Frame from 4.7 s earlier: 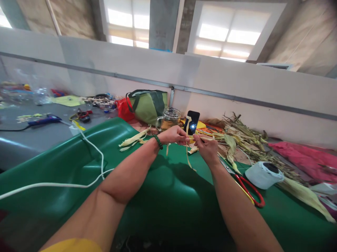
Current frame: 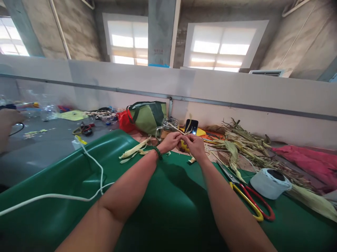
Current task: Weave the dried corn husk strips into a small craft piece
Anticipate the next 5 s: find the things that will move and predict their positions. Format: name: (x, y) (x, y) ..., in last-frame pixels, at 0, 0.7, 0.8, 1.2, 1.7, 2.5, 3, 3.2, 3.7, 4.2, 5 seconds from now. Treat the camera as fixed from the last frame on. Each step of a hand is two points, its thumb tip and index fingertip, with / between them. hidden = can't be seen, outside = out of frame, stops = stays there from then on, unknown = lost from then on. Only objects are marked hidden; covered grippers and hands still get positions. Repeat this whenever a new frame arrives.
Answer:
thin woven corn husk strips: (183, 133) (185, 132) (184, 132) (186, 135) (186, 137) (185, 137) (188, 144) (187, 145) (188, 150) (186, 139) (184, 134)
left hand: (183, 136)/(181, 143) (183, 139)/(184, 142) (184, 138)/(184, 143) (185, 141)/(183, 146) (183, 140)/(184, 143) (188, 139)/(185, 143) (188, 145)/(186, 149) (187, 148)/(186, 150) (186, 158)/(188, 160) (190, 142)/(187, 147) (189, 135)/(188, 137)
right hand: (181, 136)/(184, 144) (184, 134)/(185, 133) (184, 134)/(185, 135) (184, 134)/(185, 136) (190, 131)/(189, 137) (188, 132)/(188, 139) (205, 129)/(206, 133) (206, 127)/(207, 129) (192, 130)/(191, 135) (192, 131)/(192, 133) (183, 136)/(185, 139)

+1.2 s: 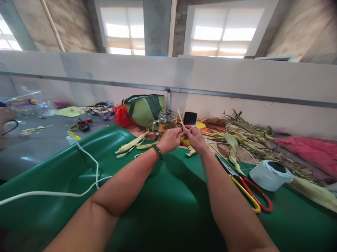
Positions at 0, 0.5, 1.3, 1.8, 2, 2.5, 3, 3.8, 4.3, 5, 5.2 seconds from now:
thin woven corn husk strips: (183, 127) (182, 130) (182, 130) (185, 137) (185, 138) (184, 143) (183, 132) (181, 127) (176, 128) (181, 130) (182, 130)
left hand: (182, 134)/(180, 139) (180, 133)/(181, 136) (185, 132)/(182, 136) (185, 138)/(183, 142) (184, 141)/(183, 143) (183, 151)/(185, 153) (187, 135)/(185, 140) (185, 127)/(185, 129) (182, 127)/(181, 127) (185, 130)/(184, 134) (185, 132)/(184, 133)
right hand: (181, 127)/(182, 129) (187, 123)/(186, 129) (184, 125)/(185, 132) (203, 121)/(204, 125) (204, 118)/(205, 120) (189, 122)/(188, 128) (188, 123)/(189, 125) (179, 128)/(182, 132) (180, 131)/(180, 133) (180, 128)/(185, 134) (180, 127)/(186, 133)

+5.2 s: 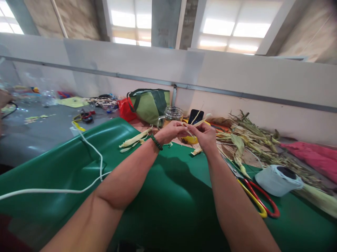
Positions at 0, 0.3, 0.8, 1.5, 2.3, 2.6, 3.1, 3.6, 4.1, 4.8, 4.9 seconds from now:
left hand: (193, 130)/(191, 131) (193, 130)/(191, 131) (191, 130)/(190, 131) (196, 129)/(189, 136) (190, 130)/(184, 135) (190, 130)/(186, 137) (187, 131)/(188, 137) (189, 130)/(188, 135) (187, 131)/(188, 133) (184, 130)/(183, 130) (186, 130)/(183, 131)
right hand: (188, 124)/(192, 131) (192, 122)/(194, 130) (188, 126)/(190, 126) (195, 122)/(193, 123) (191, 131)/(191, 133) (191, 128)/(190, 132) (189, 129)/(190, 133) (190, 127)/(189, 129) (191, 128)/(187, 127) (190, 129)/(186, 128) (189, 129)/(188, 130)

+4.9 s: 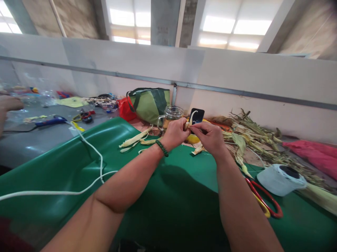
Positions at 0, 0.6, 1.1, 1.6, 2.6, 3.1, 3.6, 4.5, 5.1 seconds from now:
thin woven corn husk strips: (189, 123) (186, 120) (189, 122) (188, 123) (189, 125) (191, 124) (193, 129) (199, 140) (199, 136)
left hand: (186, 130)/(184, 130) (189, 128)/(188, 128) (188, 128)/(187, 130) (189, 129)/(186, 131) (188, 130)/(186, 132) (190, 130)/(186, 135) (190, 136)/(188, 140) (202, 151)/(198, 152) (200, 146)/(195, 147)
right hand: (190, 128)/(188, 129) (191, 126)/(186, 124) (192, 128)/(192, 129) (191, 127)/(192, 129) (191, 128)/(189, 127) (191, 126)/(192, 131) (196, 130)/(194, 131) (211, 116)/(209, 120) (204, 118)/(202, 125)

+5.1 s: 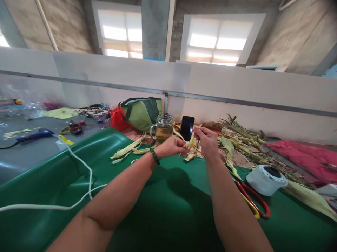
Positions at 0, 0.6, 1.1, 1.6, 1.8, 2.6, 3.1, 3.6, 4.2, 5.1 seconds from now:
thin woven corn husk strips: (190, 143) (183, 134) (181, 133) (164, 121) (175, 128) (178, 131) (180, 140) (182, 135) (184, 138) (178, 133)
left hand: (191, 152)/(187, 154) (189, 139)/(184, 141) (186, 133)/(181, 136) (170, 119)/(167, 125) (179, 126)/(174, 132) (181, 132)/(178, 134) (180, 144)/(179, 148) (188, 138)/(185, 143) (191, 137)/(189, 144) (184, 134)/(179, 136)
right hand: (193, 126)/(192, 133) (191, 128)/(190, 135) (191, 126)/(190, 136) (173, 148)/(178, 155) (173, 139)/(174, 147) (178, 133)/(181, 144) (176, 137)/(175, 142) (183, 133)/(186, 140) (189, 127)/(189, 135) (180, 139)/(180, 143)

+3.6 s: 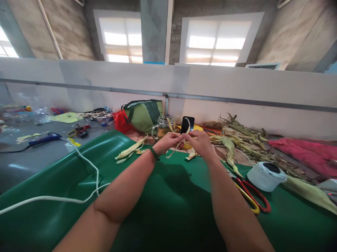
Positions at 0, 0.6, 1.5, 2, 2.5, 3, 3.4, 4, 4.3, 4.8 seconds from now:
left hand: (188, 137)/(185, 142) (191, 136)/(189, 143) (184, 134)/(180, 136) (184, 132)/(181, 135) (179, 136)/(179, 140) (183, 143)/(184, 146) (183, 130)/(184, 135) (188, 138)/(185, 140) (186, 134)/(185, 135) (185, 133)/(182, 135)
right hand: (184, 133)/(186, 140) (189, 127)/(189, 135) (181, 139)/(181, 142) (181, 139)/(180, 141) (179, 136)/(180, 133) (179, 136)/(179, 140) (180, 137)/(185, 144) (183, 133)/(185, 139) (187, 130)/(187, 136) (191, 127)/(190, 134)

